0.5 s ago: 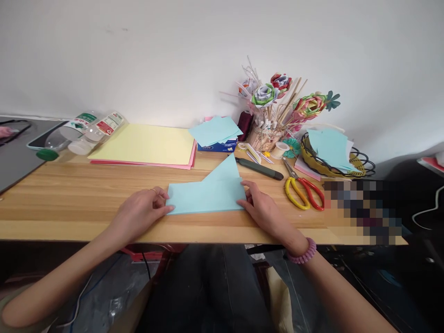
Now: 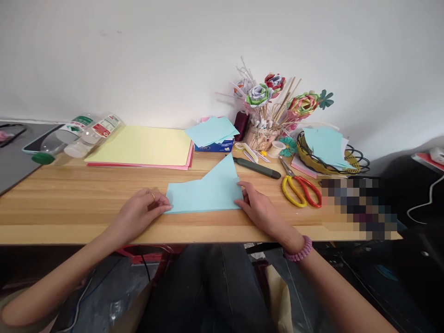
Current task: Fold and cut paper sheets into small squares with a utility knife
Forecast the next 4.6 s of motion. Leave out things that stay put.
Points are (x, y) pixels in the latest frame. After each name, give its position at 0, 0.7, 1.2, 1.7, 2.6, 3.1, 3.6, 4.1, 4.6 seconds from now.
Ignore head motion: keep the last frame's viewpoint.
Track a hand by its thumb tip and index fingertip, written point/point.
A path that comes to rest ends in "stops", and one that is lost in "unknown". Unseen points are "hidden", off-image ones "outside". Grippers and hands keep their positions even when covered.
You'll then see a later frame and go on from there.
left hand: (169, 205)/(167, 207) (167, 205)/(173, 206) (166, 206)/(178, 209) (164, 202)/(184, 201) (177, 216)/(197, 212) (166, 219)/(190, 212) (148, 217)/(172, 210) (153, 217)/(175, 211) (147, 216)/(171, 213)
right hand: (239, 200)/(237, 185) (239, 201)/(236, 193) (238, 200)/(236, 200) (237, 200)/(235, 201) (203, 247)/(202, 211) (205, 246)/(203, 211) (242, 231)/(239, 203) (171, 262)/(178, 212) (238, 233)/(237, 205)

